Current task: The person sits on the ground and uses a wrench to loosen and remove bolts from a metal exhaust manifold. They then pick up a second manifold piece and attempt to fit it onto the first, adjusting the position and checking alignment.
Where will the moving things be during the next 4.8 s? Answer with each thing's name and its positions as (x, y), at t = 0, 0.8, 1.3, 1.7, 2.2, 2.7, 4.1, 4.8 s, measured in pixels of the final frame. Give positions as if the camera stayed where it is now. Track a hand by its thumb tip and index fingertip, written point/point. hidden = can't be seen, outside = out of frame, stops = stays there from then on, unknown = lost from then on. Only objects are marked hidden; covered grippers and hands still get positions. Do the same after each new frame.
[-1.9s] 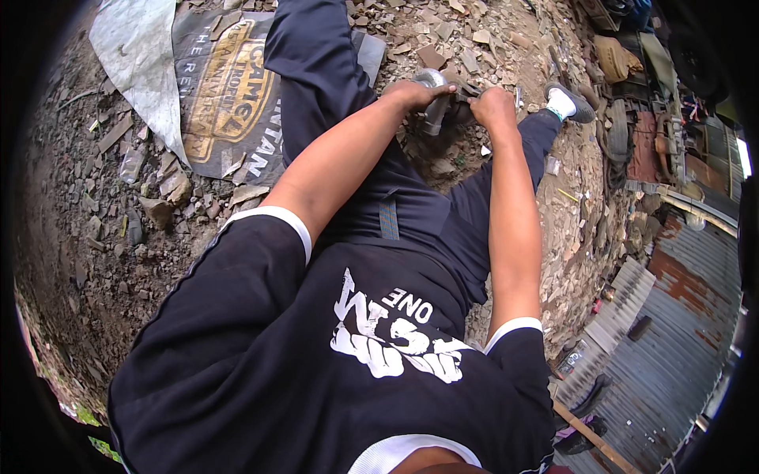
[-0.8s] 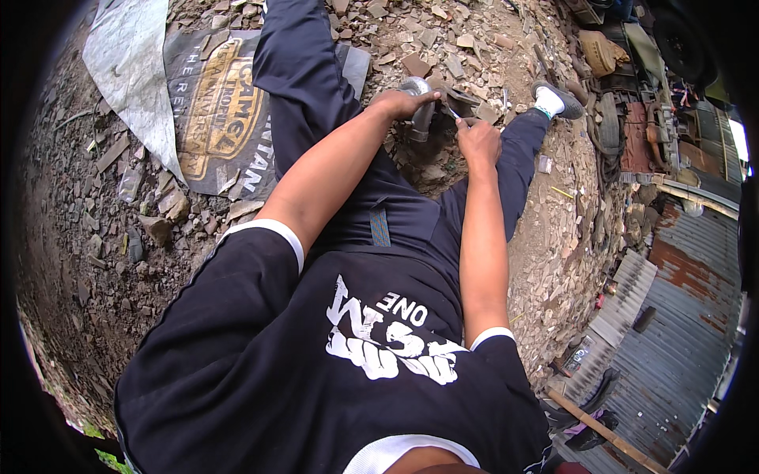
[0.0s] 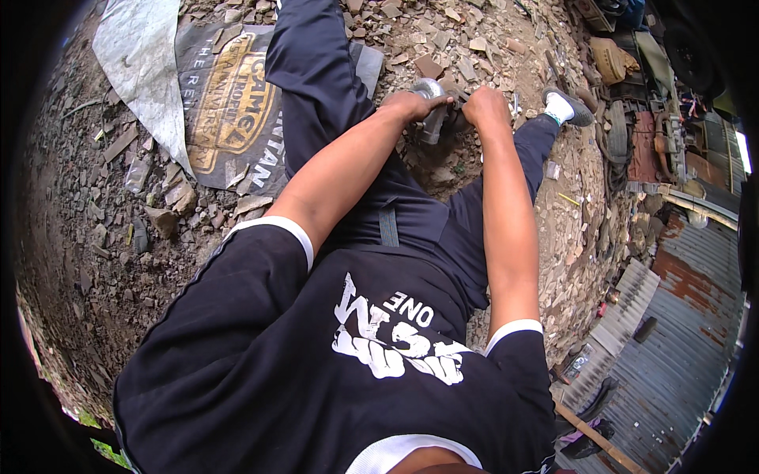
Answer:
silver metal wrench: (466, 101) (449, 123) (456, 129) (469, 123) (471, 117) (472, 101) (470, 120) (469, 113)
left hand: (445, 103)/(416, 101) (442, 97)/(409, 98) (448, 98)/(410, 98) (452, 100)/(413, 99) (451, 99)/(412, 97) (450, 107)/(445, 98) (447, 98)/(409, 97) (444, 96)/(409, 95)
right hand: (475, 103)/(480, 100) (439, 128)/(437, 153) (455, 140)/(452, 149) (474, 128)/(476, 122) (477, 119)/(481, 114) (473, 103)/(483, 96) (482, 126)/(484, 122) (478, 118)/(480, 110)

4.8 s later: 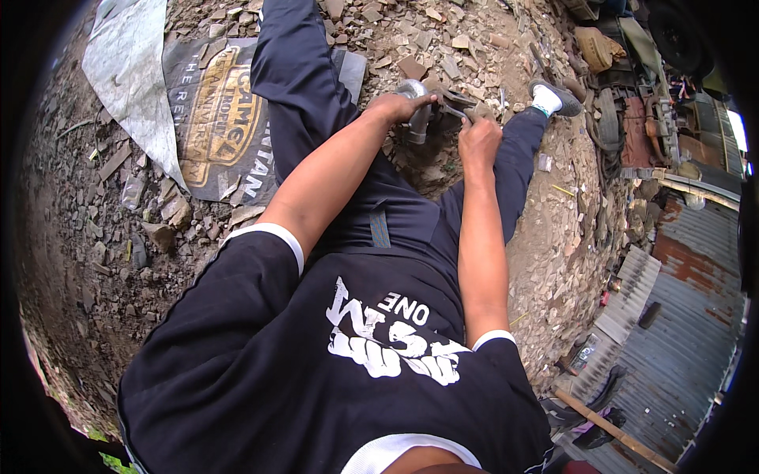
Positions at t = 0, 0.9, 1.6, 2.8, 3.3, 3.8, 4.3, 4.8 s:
silver metal wrench: (458, 114) (448, 129) (463, 122) (460, 109) (440, 139) (458, 120) (462, 110) (444, 125)
right hand: (467, 119)/(469, 110) (447, 149)/(451, 151) (474, 130)/(474, 132) (469, 111)/(476, 112) (436, 157)/(444, 162) (467, 126)/(470, 130) (463, 109)/(476, 109) (442, 137)/(447, 142)

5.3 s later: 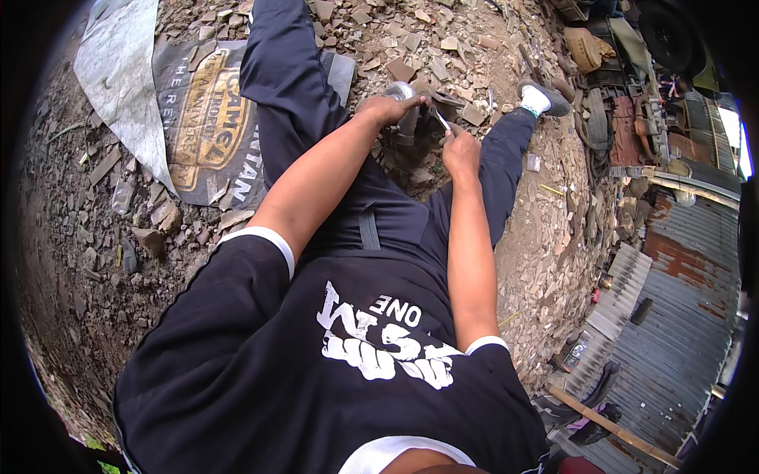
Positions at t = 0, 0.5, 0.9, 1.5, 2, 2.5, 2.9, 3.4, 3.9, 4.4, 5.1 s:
silver metal wrench: (442, 121) (442, 110) (433, 120) (437, 118) (442, 107) (426, 117) (441, 128) (444, 111) (437, 119) (434, 125) (443, 108)
left hand: (424, 99)/(387, 102) (426, 97)/(381, 98) (423, 94)/(378, 97) (420, 96)/(371, 91) (427, 99)/(380, 97) (422, 98)/(379, 99) (431, 99)/(392, 101) (426, 97)/(371, 95) (421, 96)/(380, 101) stops
right hand: (448, 131)/(447, 126) (450, 110)/(454, 112) (430, 131)/(434, 138) (445, 124)/(447, 127) (455, 109)/(461, 106) (419, 128)/(424, 136) (437, 136)/(440, 145) (451, 113)/(459, 114) (446, 126)/(450, 133) (436, 139)/(440, 143) (456, 109)/(463, 107)

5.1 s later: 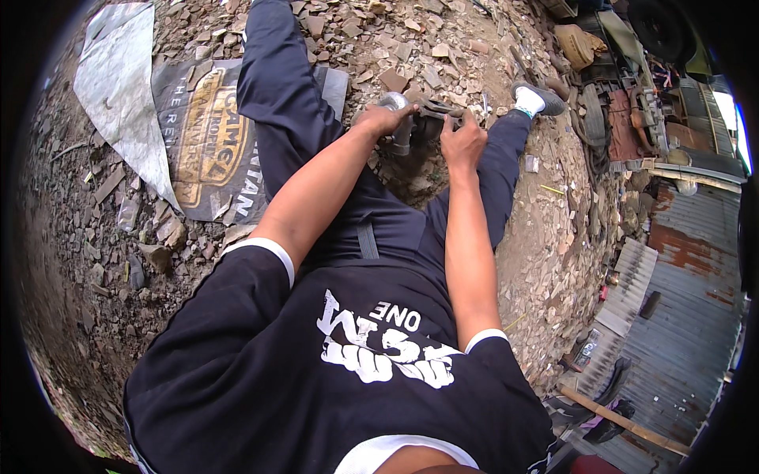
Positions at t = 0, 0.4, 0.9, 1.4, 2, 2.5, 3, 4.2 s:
silver metal wrench: (438, 116) (439, 120) (426, 135) (439, 127) (435, 108) (427, 133) (440, 126) (428, 134)
right hand: (450, 116)/(457, 114) (447, 120)/(453, 119) (426, 151)/(436, 157) (447, 134)/(453, 135) (439, 111)/(448, 111) (434, 149)/(436, 148) (452, 133)/(452, 130) (425, 149)/(430, 157)

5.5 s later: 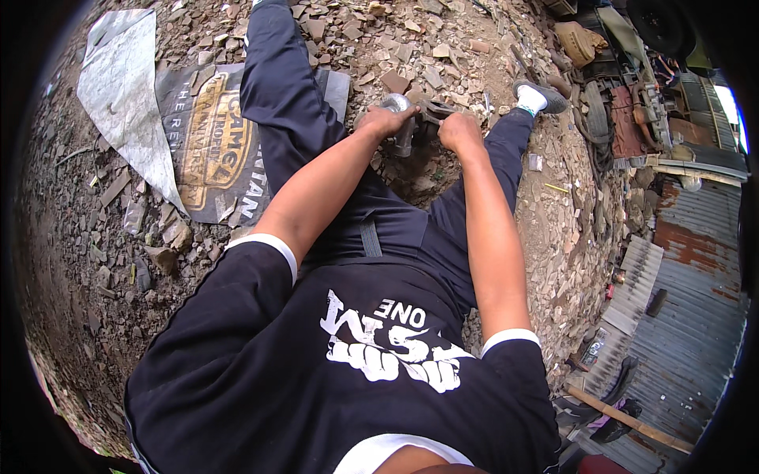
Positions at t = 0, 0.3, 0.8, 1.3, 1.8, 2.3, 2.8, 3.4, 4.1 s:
right hand: (450, 128)/(451, 127) (438, 137)/(445, 140) (424, 138)/(426, 149) (432, 140)/(435, 144) (441, 129)/(443, 132) (439, 121)/(446, 121) (430, 129)/(435, 138) (425, 137)/(426, 145) (439, 131)/(443, 136)

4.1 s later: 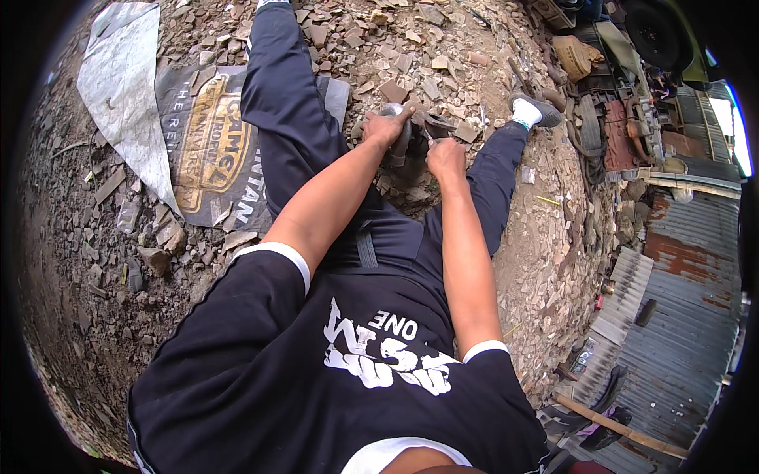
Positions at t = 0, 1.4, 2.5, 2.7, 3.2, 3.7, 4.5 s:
right hand: (431, 142)/(434, 147) (423, 140)/(423, 151) (415, 144)/(409, 152) (415, 148)/(412, 156) (427, 145)/(431, 152) (433, 136)/(436, 135) (422, 143)/(418, 151)

